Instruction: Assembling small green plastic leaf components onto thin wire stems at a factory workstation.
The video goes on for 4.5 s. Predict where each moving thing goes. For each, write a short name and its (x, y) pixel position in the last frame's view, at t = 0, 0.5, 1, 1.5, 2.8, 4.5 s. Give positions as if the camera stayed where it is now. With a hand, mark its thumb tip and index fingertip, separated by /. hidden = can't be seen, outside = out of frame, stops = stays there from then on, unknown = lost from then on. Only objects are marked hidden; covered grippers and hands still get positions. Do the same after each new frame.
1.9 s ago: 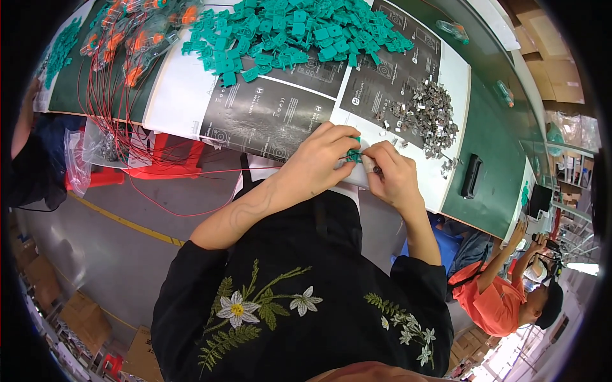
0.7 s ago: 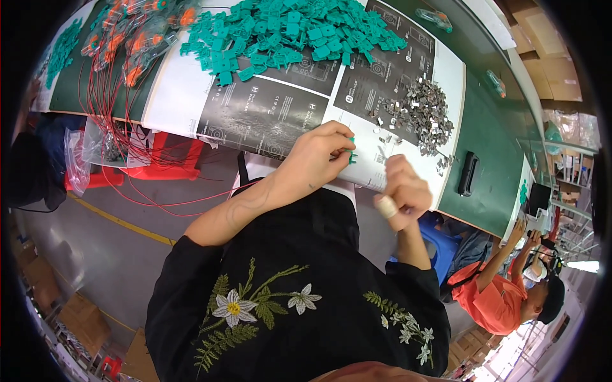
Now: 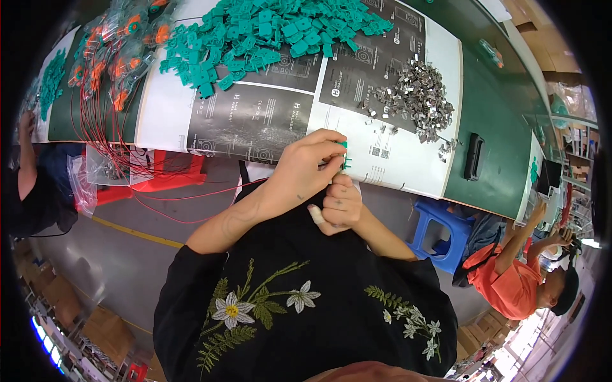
small screwdriver with dark handle: hidden (385, 171) (371, 154) (374, 158) (366, 150) (366, 172)
left hand: (340, 162)/(343, 153) (337, 173)/(341, 162) (332, 173)/(340, 162) (334, 175)/(340, 163) (331, 178)/(342, 167) (332, 174)/(333, 161)
right hand: (316, 203)/(336, 215) (432, 154)/(399, 180) (387, 137)/(379, 175) (390, 130)/(387, 160) (365, 127)/(377, 156) (347, 166)/(344, 163)

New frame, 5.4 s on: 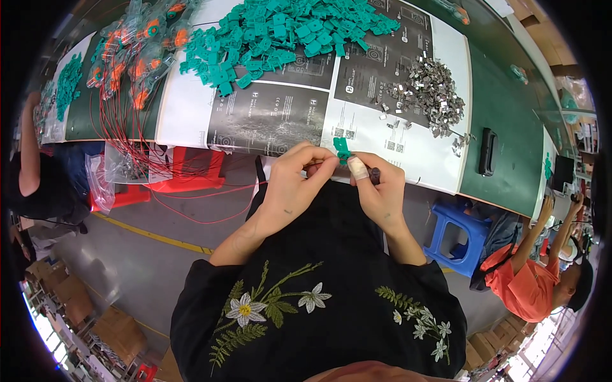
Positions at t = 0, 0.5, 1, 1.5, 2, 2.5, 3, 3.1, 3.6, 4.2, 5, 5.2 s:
small screwdriver with dark handle: (374, 174) (373, 163) (366, 174) (367, 261) (488, 185) (502, 104) (501, 61) (472, 45) (491, 25) (510, 154) (351, 160) (355, 156)
green hinged plastic piece: (342, 150) (336, 152) (332, 176) (349, 246) (506, 183) (514, 87) (505, 32) (487, 52) stops
clear plastic device with orange insert: hidden hidden hidden hidden (145, 41) outside outside outside outside outside outside hidden
clear plastic device with orange insert: (518, 74) (518, 74) (518, 74) (518, 74) (518, 74) (518, 74) (518, 74) outside outside (136, 33) hidden hidden
thin red wire: (215, 193) (222, 176) (213, 200) (212, 221) (319, 245) (469, 94) outside outside stops
left hand: (331, 163)/(330, 158) (327, 166)/(330, 152) (322, 185)/(325, 171) (333, 246)/(333, 234) (164, 33)/(140, 39) outside outside outside (342, 4)/outside (126, 34)/(136, 5) (346, 171)/(349, 149) (357, 160)/(360, 150)
right hand: (352, 161)/(347, 159) (350, 156)/(342, 167) (339, 175)/(335, 176) (340, 249)/(350, 239) (510, 189)/(505, 181) (547, 162)/(541, 163) (518, 41)/(501, 37) (476, 15)/(465, 18) outside (542, 90)/(533, 82) (321, 183)/(314, 186) (328, 188)/(321, 187)

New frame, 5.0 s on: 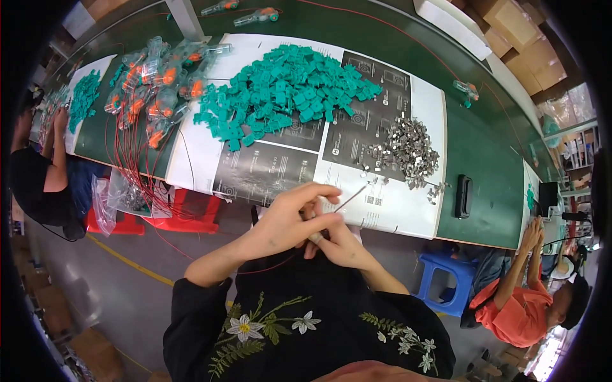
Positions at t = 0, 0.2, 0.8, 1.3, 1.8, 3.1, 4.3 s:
small screwdriver with dark handle: (335, 211) (338, 208) (368, 219) (358, 219) hidden (377, 213) (363, 242)
thin red wire: (268, 268) (263, 266) (223, 249) (211, 245) (204, 247) (220, 247) (215, 247)
tiny metal clip: hidden hidden hidden hidden hidden (359, 198) (335, 228)
left hand: (330, 220)/(332, 202) (339, 211)/(342, 202) (329, 228)/(335, 221) (321, 224)/(326, 219) (275, 208)/(279, 195) (322, 207)/(323, 198) (325, 227)/(329, 218)
right hand: (308, 231)/(302, 234) (314, 235)/(309, 234) (345, 210)/(341, 208) (333, 210)/(331, 208) (283, 141)/(285, 125) (360, 204)/(359, 192) (346, 232)/(344, 223)

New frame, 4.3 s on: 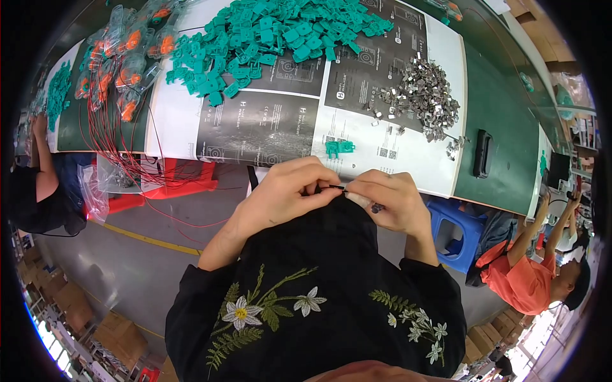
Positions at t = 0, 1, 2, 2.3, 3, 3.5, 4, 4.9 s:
small screwdriver with dark handle: (377, 207) (361, 160) (353, 190) (348, 183) (350, 209) (344, 202) (391, 172) (416, 145)
thin red wire: (206, 225) (197, 226) (188, 223) (184, 220) (201, 225) (204, 224) (198, 230) (203, 228)
left hand: (332, 188)/(337, 179) (317, 171)/(315, 166) (326, 162)/(327, 156) (328, 158)/(332, 150) (345, 170)/(347, 161) (344, 167)/(347, 159) (342, 167)/(348, 160) (346, 163)/(349, 156)
right hand: (356, 193)/(354, 184) (364, 159)/(346, 144) (344, 178)/(343, 168) (341, 171)/(340, 163) (322, 213)/(350, 223) (318, 206)/(341, 217) (443, 157)/(403, 183) (397, 126)/(396, 127)

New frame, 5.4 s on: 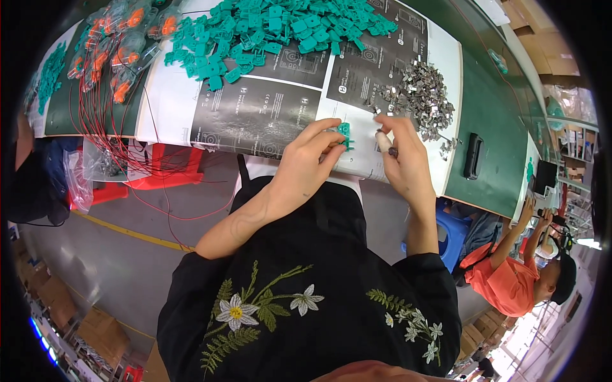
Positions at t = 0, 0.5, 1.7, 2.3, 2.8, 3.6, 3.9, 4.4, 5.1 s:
small screwdriver with dark handle: (392, 151) (388, 161) (377, 163) (379, 163) (380, 162) (370, 172) (369, 168) (383, 158) (347, 190)
green hinged plastic piece: (344, 136) (346, 135) (347, 135) (350, 139) (347, 138) (345, 147) (345, 146) (346, 150) (347, 153)
thin red wire: (196, 219) (197, 217) (193, 217) (191, 217) (191, 217) (191, 216) (191, 217) (173, 217) (169, 201)
left hand: (341, 150)/(343, 140) (342, 149)/(346, 140) (343, 152)/(344, 141) (344, 152)/(354, 136) (345, 154)/(348, 146) (343, 159)/(347, 142) (343, 158)/(346, 142) (344, 164)/(348, 148) (329, 175)/(344, 156)
right hand: (380, 139)/(377, 129) (363, 149)/(363, 138) (358, 154)/(358, 143) (357, 148)/(358, 141) (361, 153)/(360, 144) (370, 167)/(359, 149) (367, 165)/(359, 148) (367, 171)/(374, 167) (325, 198)/(344, 209)

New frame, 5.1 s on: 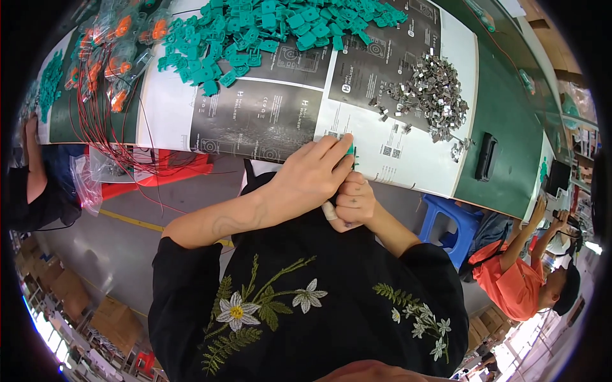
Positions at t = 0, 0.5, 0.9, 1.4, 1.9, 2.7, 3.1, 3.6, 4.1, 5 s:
small screwdriver with dark handle: (352, 191) (384, 183) (382, 174) (384, 163) (382, 157) (397, 163) (388, 176) (367, 184) (381, 186) (350, 230)
green hinged plastic piece: (351, 155) (349, 153) (349, 154) (350, 154) (350, 155) (348, 152) (355, 160) (341, 151) (340, 154) (324, 220)
thin red wire: (172, 208) (241, 242) (240, 240) (157, 210) (163, 211) (162, 218) (179, 232) (189, 232) (190, 230) (183, 238)
left hand: (332, 177)/(348, 158) (326, 175)/(338, 156) (325, 173)/(339, 157) (325, 174)/(340, 157) (328, 175)/(344, 160) (333, 175)/(342, 161) (353, 182)/(357, 163) (337, 168)/(339, 160) (326, 170)/(327, 162) (314, 225)/(321, 213)
right hand: (329, 199)/(348, 211) (380, 209)/(394, 207) (411, 180)/(395, 194) (414, 141)/(403, 177) (408, 134)/(401, 170) (402, 159)/(394, 173) (363, 167)/(360, 171) (347, 163)/(348, 161) (352, 162)/(351, 159) (324, 231)/(329, 220)

